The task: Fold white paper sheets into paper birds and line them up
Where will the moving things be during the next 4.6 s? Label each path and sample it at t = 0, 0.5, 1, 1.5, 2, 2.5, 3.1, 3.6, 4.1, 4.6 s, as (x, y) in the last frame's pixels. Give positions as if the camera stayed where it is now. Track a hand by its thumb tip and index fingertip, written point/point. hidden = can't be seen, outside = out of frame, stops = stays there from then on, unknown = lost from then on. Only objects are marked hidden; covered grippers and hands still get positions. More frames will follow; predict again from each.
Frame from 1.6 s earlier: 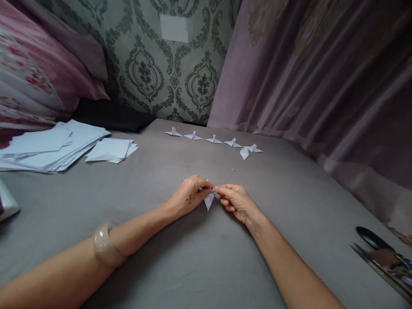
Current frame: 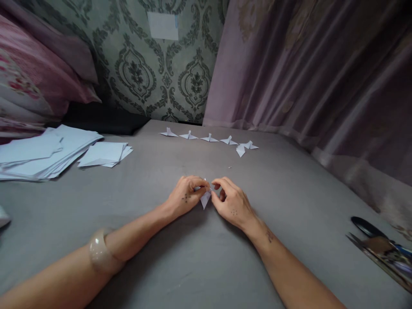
white folded paper bird: (205, 197) (206, 196) (206, 188) (207, 189) (205, 195) stops
left hand: (207, 188)/(212, 191) (208, 189)/(210, 189) (202, 189)/(201, 187) (196, 186)/(202, 187) (201, 193)/(203, 188) (204, 189)/(208, 187) (204, 189)/(208, 188) (207, 190)/(209, 192) (208, 190)/(211, 193) (205, 188)/(210, 191)
right hand: (215, 192)/(211, 189) (215, 189)/(210, 191) (207, 201)/(210, 199) (217, 192)/(214, 192) (211, 198)/(211, 198) (212, 190)/(210, 188) (211, 191)/(207, 191) (209, 185)/(209, 192) (211, 185)/(215, 194) (214, 185)/(217, 194)

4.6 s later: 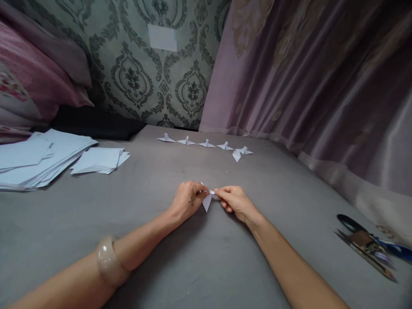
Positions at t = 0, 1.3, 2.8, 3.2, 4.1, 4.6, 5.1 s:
white folded paper bird: (207, 200) (219, 160) (220, 155) stops
left hand: (206, 192)/(211, 195) (217, 156)/(218, 156) (220, 153)/(218, 150) (217, 153)/(214, 149) (119, 154)/(119, 153) (104, 157)/(104, 150) (76, 160)/(77, 149)
right hand: (215, 189)/(219, 198) (216, 191)/(215, 195) (215, 194)/(213, 197) (215, 194)/(213, 198) (212, 197)/(212, 202) (212, 198)/(211, 204) (210, 198)/(209, 206)

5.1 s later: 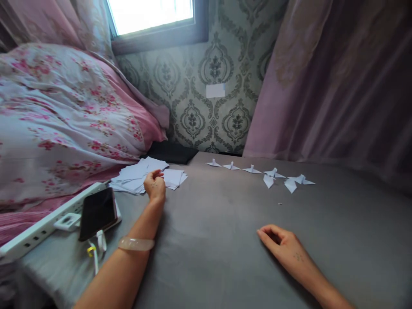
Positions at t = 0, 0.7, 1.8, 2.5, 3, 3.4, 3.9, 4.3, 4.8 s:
small white paper sheet: (172, 177) (174, 177) (188, 173) (258, 231) (260, 230) (259, 225) (259, 224) (257, 223) (255, 224)
left hand: (160, 178)/(160, 170) (181, 183)/(169, 177) (177, 171)/(177, 174) (254, 225)/(247, 223) (240, 213)/(238, 207) (233, 223)/(246, 216) (245, 228)/(246, 232) (243, 220)/(238, 227) (241, 222)/(249, 221)
right hand: (259, 232)/(259, 241) (258, 231)/(258, 239) (260, 234)/(258, 240) (266, 228)/(269, 211) (274, 231)/(264, 224) (277, 233)/(264, 223) (275, 242)/(267, 240) (270, 227)/(275, 241) (271, 228)/(276, 236)

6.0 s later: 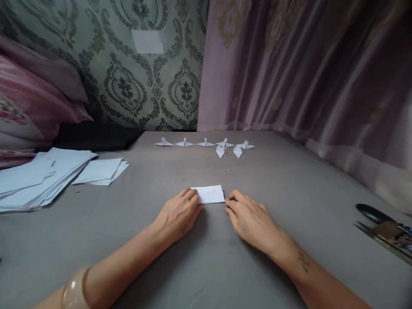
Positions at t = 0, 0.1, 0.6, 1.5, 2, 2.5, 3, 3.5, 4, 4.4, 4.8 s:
small white paper sheet: (208, 194) (208, 194) (218, 195) (213, 203) (206, 199) (208, 197) (201, 212) (198, 218) (196, 221) (198, 222) (199, 219)
left hand: (204, 206)/(197, 210) (204, 204)/(201, 203) (223, 205)/(219, 200) (223, 185)/(222, 190) (222, 190)/(220, 199) (207, 170)/(216, 183) (216, 199)/(214, 202) (214, 205)/(213, 209) (213, 211)/(213, 214) (214, 210)/(215, 213) (214, 205)/(215, 207)
right hand: (229, 209)/(227, 213) (232, 207)/(228, 212) (233, 199)/(227, 201) (229, 186)/(226, 189) (227, 195)/(223, 186) (223, 193)/(224, 194) (217, 207)/(215, 210) (218, 208)/(215, 210) (217, 211)/(217, 215) (220, 211)/(220, 214) (221, 208)/(221, 213)

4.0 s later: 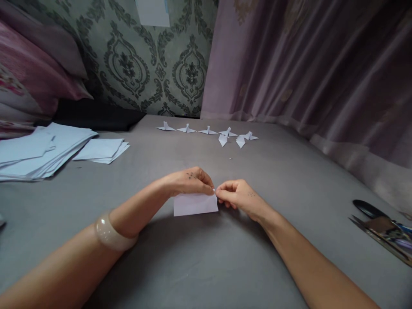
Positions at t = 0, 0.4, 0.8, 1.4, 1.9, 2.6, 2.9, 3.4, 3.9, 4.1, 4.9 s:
small white paper sheet: (196, 203) (198, 204) (199, 201) (200, 205) (208, 187) stops
left hand: (214, 193)/(214, 197) (214, 193)/(215, 197) (215, 189)/(216, 191) (216, 193)/(215, 196) (214, 180)/(212, 178) (208, 188)/(215, 188) (208, 188)/(215, 187) (208, 189)/(216, 190) (209, 189)/(215, 192) (209, 189)/(216, 191) (198, 178)/(207, 179)
right hand: (217, 195)/(217, 198) (220, 195)/(220, 198) (221, 192)/(221, 197) (221, 195)/(221, 199) (216, 185)/(218, 187) (216, 184)/(218, 187) (216, 184)/(217, 187) (223, 188)/(218, 186) (219, 186)/(218, 190) (219, 187)/(222, 193) (230, 191)/(234, 204)

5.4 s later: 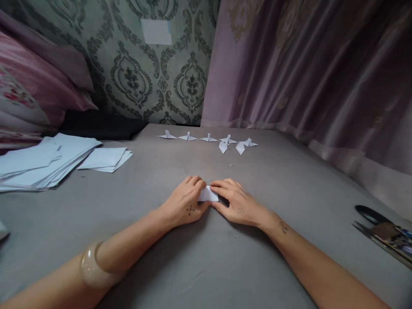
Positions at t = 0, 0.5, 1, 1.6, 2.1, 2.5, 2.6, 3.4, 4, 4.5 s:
small white paper sheet: (206, 194) (207, 184) (208, 186) stops
left hand: (208, 200)/(207, 191) (203, 179)/(203, 182) (198, 188)/(203, 182) (204, 189)/(200, 193) (202, 198)/(209, 190) (201, 195)/(206, 189) (202, 196)/(209, 191) (209, 195)/(207, 197) (201, 191)/(204, 195) (203, 186)/(201, 189)
right hand: (213, 204)/(206, 190) (225, 189)/(222, 166) (215, 194)/(211, 193) (215, 188)/(219, 195) (219, 192)/(207, 188) (223, 194)/(208, 186) (222, 194)/(208, 186) (278, 226)/(274, 236) (216, 194)/(210, 192) (216, 187)/(217, 194)

